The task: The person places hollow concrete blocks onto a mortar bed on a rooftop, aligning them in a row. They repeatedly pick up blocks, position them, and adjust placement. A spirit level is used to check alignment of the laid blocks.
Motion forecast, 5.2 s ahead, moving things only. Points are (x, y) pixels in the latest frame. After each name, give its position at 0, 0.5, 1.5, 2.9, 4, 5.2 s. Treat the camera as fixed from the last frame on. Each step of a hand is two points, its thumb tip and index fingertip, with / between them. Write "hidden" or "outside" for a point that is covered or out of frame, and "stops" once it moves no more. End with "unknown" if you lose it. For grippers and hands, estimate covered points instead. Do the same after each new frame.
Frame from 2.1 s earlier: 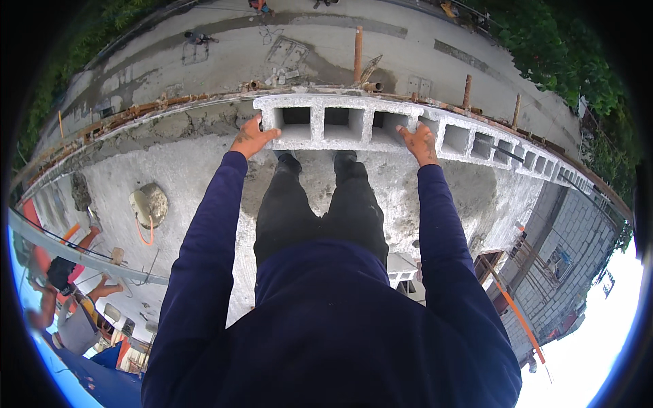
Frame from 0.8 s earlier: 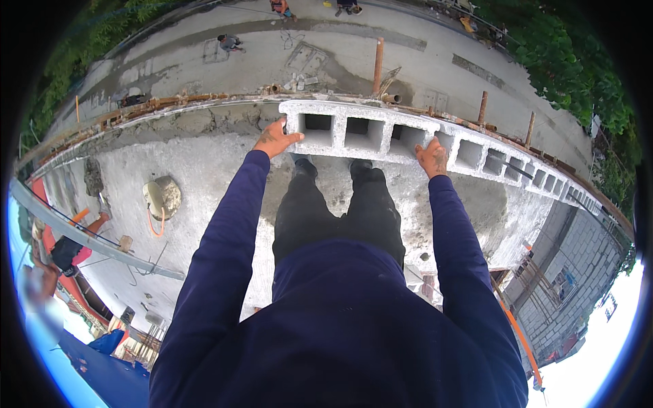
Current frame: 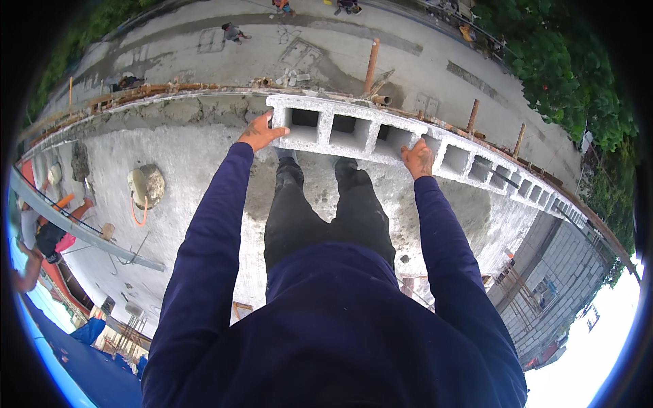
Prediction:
hollow concrete block with chipped edge: hidden hidden (330, 344) (358, 313) (284, 336) (150, 285)
left hand: (288, 131)/(268, 112) (301, 123)/(282, 107) (348, 256)/(355, 257) (261, 293)/(257, 290) (263, 316)/(260, 310) (151, 289)/(146, 281)
right hand: (402, 148)/(416, 145) (416, 142)/(431, 143) (180, 178)/(182, 169) (342, 301)/(342, 304) (292, 336)/(290, 331) (176, 247)/(189, 234)

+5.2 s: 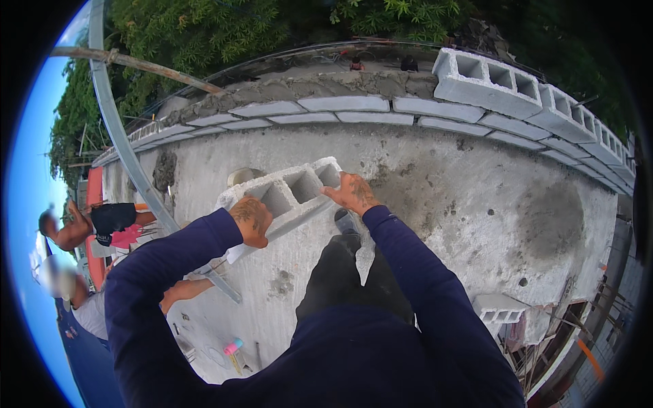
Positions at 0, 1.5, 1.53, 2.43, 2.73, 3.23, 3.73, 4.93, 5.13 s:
hollow concrete block with chipped edge: (285, 202) (364, 43) (364, 44) (370, 55) (369, 56) (370, 50) (373, 58) (377, 72) (377, 69)
left hand: (263, 241)/(258, 230) (311, 77)/(319, 70) (312, 77)/(320, 70) (319, 86)/(326, 83) (322, 83)/(328, 80) (330, 69)/(321, 77) (325, 79)/(320, 78) stops
right hand: (324, 190)/(341, 183) (385, 73)/(403, 73) (385, 74)/(403, 73) (391, 75)/(408, 74) (390, 76)/(407, 76) (426, 53)/(442, 58) (424, 76)/(441, 79) (431, 81)/(451, 81) (430, 81)/(446, 81)

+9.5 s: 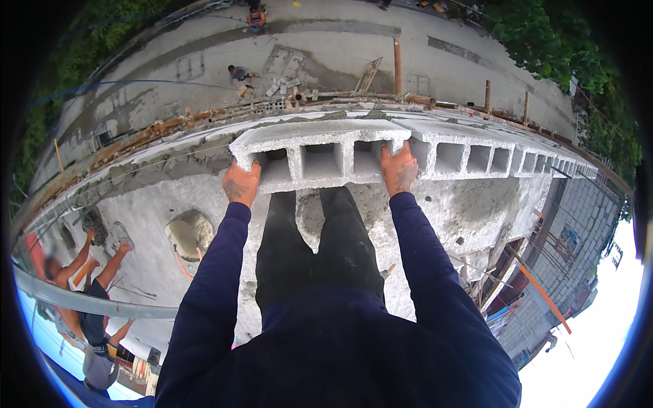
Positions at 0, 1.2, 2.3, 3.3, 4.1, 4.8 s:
right hand: (385, 147)/(403, 144) (383, 145)/(400, 142) (395, 144)/(408, 146) (404, 143)/(401, 161) (395, 151)/(415, 155) (396, 147)/(418, 153)

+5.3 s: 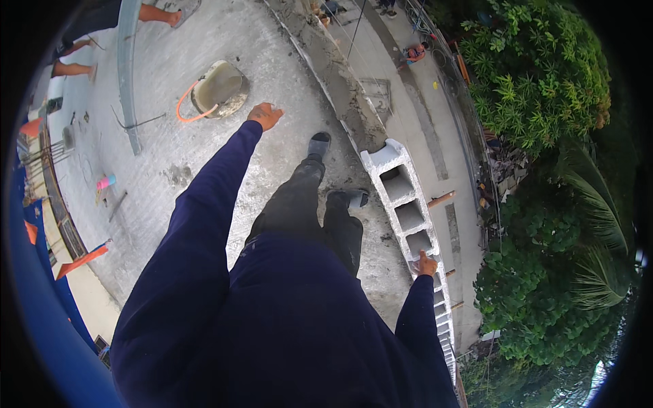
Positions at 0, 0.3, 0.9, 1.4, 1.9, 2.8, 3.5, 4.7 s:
left hand: (282, 111)/(271, 109) (279, 149)/(269, 149) (284, 107)/(274, 99) (308, 102)/(304, 100) (338, 106)/(331, 105) (373, 138)/(363, 129) (374, 130)/(364, 125) (373, 127)/(361, 128)
right hand: (421, 248)/(422, 263) (425, 256)/(423, 263) (366, 287)/(351, 289) (233, 262)/(222, 260) (316, 256)/(306, 263) (405, 249)/(406, 255) (407, 235)/(409, 242) (411, 236)/(415, 243)

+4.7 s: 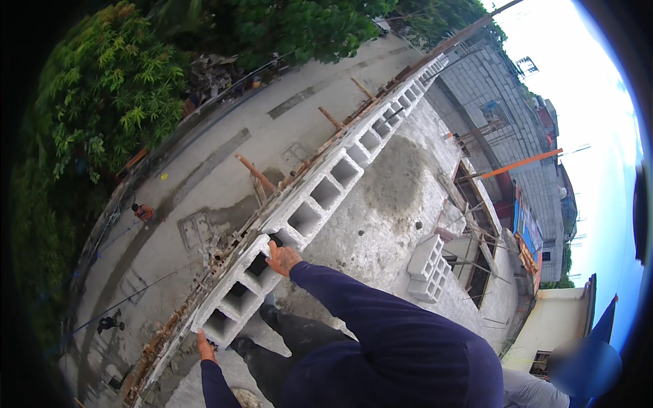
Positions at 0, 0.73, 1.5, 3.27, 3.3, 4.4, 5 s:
left hand: (198, 328)/(205, 328) (211, 326)/(212, 324) (203, 323)/(207, 323) (213, 326)/(209, 332) (213, 326)/(210, 332) (207, 315)/(203, 318) (213, 368)/(214, 366)
right hand: (268, 258)/(275, 244) (279, 254)/(286, 234) (276, 251)/(282, 231) (276, 251)/(284, 234) (276, 251)/(284, 234) (351, 314)/(355, 312) (356, 383)/(357, 381)

